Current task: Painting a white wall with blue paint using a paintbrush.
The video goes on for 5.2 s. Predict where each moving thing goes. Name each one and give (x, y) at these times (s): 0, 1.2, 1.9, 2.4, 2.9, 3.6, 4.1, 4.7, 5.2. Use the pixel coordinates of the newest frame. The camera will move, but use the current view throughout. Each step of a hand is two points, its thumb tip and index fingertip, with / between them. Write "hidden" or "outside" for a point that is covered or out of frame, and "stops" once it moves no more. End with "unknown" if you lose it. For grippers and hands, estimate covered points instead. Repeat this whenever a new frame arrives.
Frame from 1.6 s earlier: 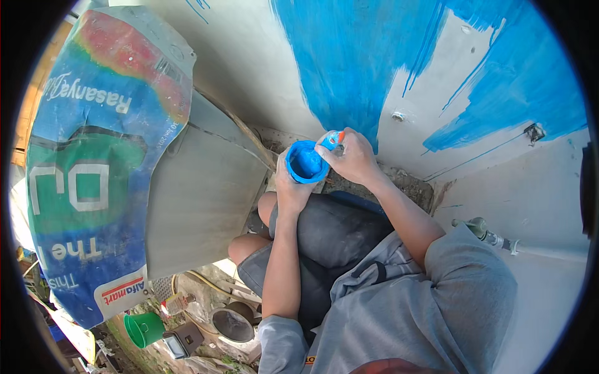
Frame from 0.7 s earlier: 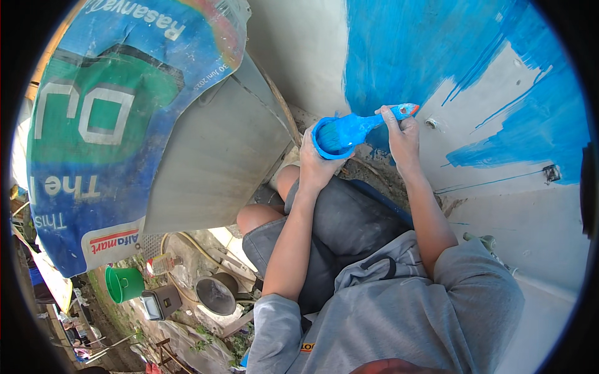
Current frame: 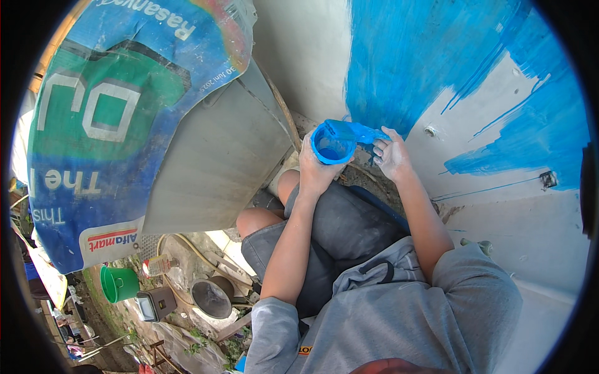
blue plastic paint cup: (333, 144) (317, 134) stops
blue paintbrush with orange tip: (360, 134) (542, 74) (442, 118) (475, 95) (429, 123) (539, 92) (493, 103) (489, 81) (545, 48)
left hand: (352, 157)/(327, 129) (334, 145)/(307, 118) (336, 149)/(311, 119) (338, 149)/(312, 119) (341, 150)/(316, 119) (342, 150)/(317, 120) (337, 153)/(314, 120) stops
right hand: (384, 127)/(376, 133) (559, 86)/(557, 86) (446, 118)/(449, 117) (478, 92)/(483, 89) (431, 124)/(435, 119) (540, 92)/(543, 88) (497, 101)/(501, 98) (496, 75)/(502, 72) (547, 70)/(543, 59)

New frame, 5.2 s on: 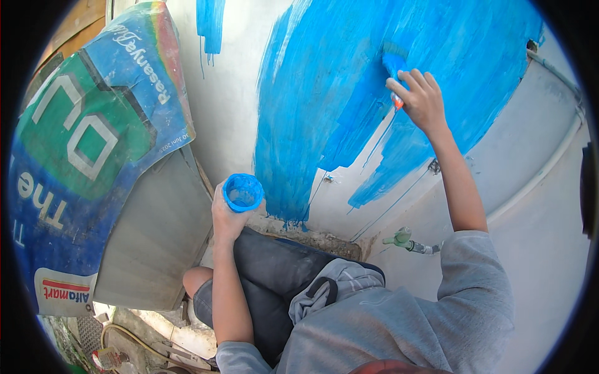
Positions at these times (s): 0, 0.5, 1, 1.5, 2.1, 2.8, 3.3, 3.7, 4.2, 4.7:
blue paintbrush with orange tip: (394, 75) (366, 95) (387, 60) (405, 73) (400, 60) (434, 85) (380, 143) (371, 144) (332, 163) (313, 211)
right hand: (398, 89)/(392, 83) (366, 94)/(369, 91) (389, 75)/(385, 74) (404, 74)/(409, 74) (399, 74)/(396, 72) (432, 87)/(436, 86) (382, 142)/(385, 140) (375, 142)/(378, 138) (334, 162)/(336, 159) (315, 210)/(316, 207)

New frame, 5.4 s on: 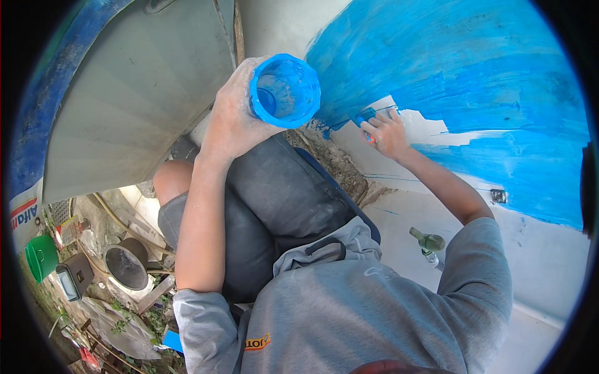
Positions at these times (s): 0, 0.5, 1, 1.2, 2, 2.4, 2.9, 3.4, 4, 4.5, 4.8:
blue plastic paint cup: (285, 91) (283, 89) (280, 94) (283, 98) (280, 91) (280, 82) (279, 78) (280, 76) (292, 78) (284, 72) (286, 75)
blue paintbrush with orange tip: (366, 125) (387, 113) (329, 134) (331, 134) (368, 135) (382, 116) (402, 99) (437, 107) (567, 141) (452, 146) (485, 156)
left hand: (299, 116)/(280, 64) (295, 113)/(278, 61) (290, 116)/(276, 68) (294, 118)/(280, 69) (294, 114)/(275, 63) (295, 109)/(276, 55) (293, 106)/(273, 50) (297, 104)/(273, 49) (313, 110)/(295, 53) (310, 108)/(286, 41) (310, 107)/(289, 46)
right hand: (367, 132)/(367, 125) (383, 116)/(384, 108) (336, 139)/(332, 131) (341, 139)/(336, 130) (371, 141)/(367, 134) (383, 118)/(386, 116) (407, 99)/(414, 99) (437, 103)/(442, 103) (566, 135)/(570, 142) (448, 162)/(450, 153) (483, 164)/(485, 163)

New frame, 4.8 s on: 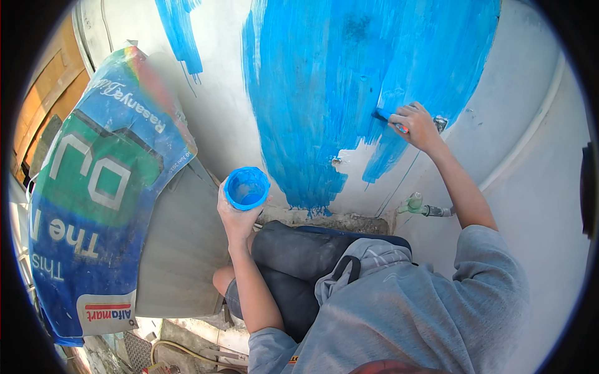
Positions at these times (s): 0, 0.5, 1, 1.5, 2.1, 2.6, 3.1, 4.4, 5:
blue paintbrush with orange tip: (389, 121) (368, 148) (386, 110) (366, 111) (334, 146) (341, 14) (347, 109) outside outside
right hand: (395, 126)/(394, 124) (376, 153)/(370, 150) (392, 124)/(386, 120) (369, 118)/(369, 117) (335, 138)/(332, 139) (344, 28)/(345, 24) (347, 108)/(350, 106) outside outside

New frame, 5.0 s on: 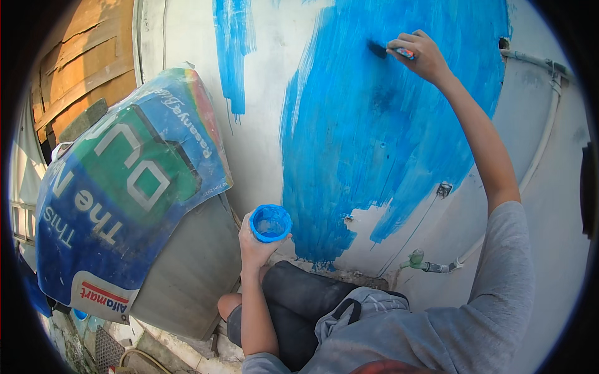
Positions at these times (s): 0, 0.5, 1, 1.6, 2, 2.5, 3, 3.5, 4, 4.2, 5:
blue plastic paint cup: (270, 223) (267, 219) (255, 226) (303, 229) (305, 242) (304, 243) (308, 243) (306, 242) (305, 241) (300, 241) (296, 242)
blue paintbrush with orange tip: (391, 50) (331, 149) (298, 191) (342, 210) (338, 231) (322, 233) (315, 243) (319, 236) (325, 232) (324, 232) (359, 229)
left hand: (289, 234)/(266, 213) (287, 227)/(262, 205) (271, 225)/(247, 213) (317, 235)/(298, 219) (320, 248)/(303, 231) (314, 247)/(300, 231) (315, 247)/(305, 231) (314, 248)/(300, 230) (318, 247)/(300, 230) (315, 246)/(297, 230) (313, 248)/(291, 234)
right hand: (392, 51)/(394, 49) (328, 152)/(330, 149) (324, 180)/(316, 184) (356, 203)/(351, 205) (344, 227)/(343, 229) (319, 234)/(323, 232) (309, 243)/(313, 240) (316, 233)/(319, 234) (329, 222)/(328, 227) (334, 220)/(330, 226) (375, 231)/(368, 234)

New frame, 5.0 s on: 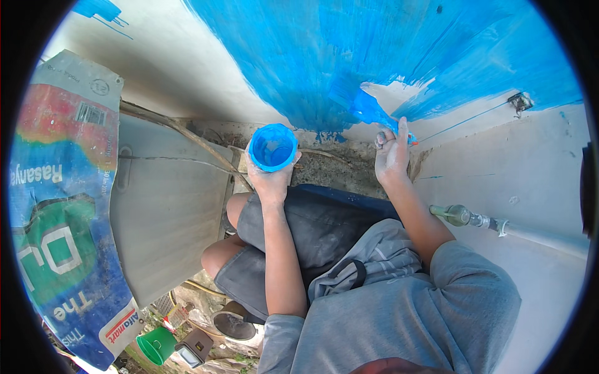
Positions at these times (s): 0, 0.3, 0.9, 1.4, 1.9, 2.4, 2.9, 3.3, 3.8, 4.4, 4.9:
blue plastic paint cup: (273, 148) (266, 148) (246, 159) (248, 154) (246, 154) (245, 155) (244, 160) (244, 162) (242, 165) (247, 166) (241, 174)
blue paintbrush with orange tip: (374, 112) (384, 124) (444, 87) hidden hidden (455, 153) (384, 149) (401, 147) (399, 157) (371, 161) (349, 147)
left hand: (300, 152)/(263, 135) (292, 152)/(254, 138) (268, 154)/(233, 148) (268, 150)/(232, 145) (266, 149)/(229, 146) (264, 150)/(228, 147) (263, 153)/(227, 149) (263, 156)/(228, 150) (260, 161)/(226, 154) (265, 164)/(231, 157) (267, 166)/(230, 160)
right hand: (400, 119)/(388, 120) (412, 133)/(401, 131) (488, 119)/(469, 106) unknown

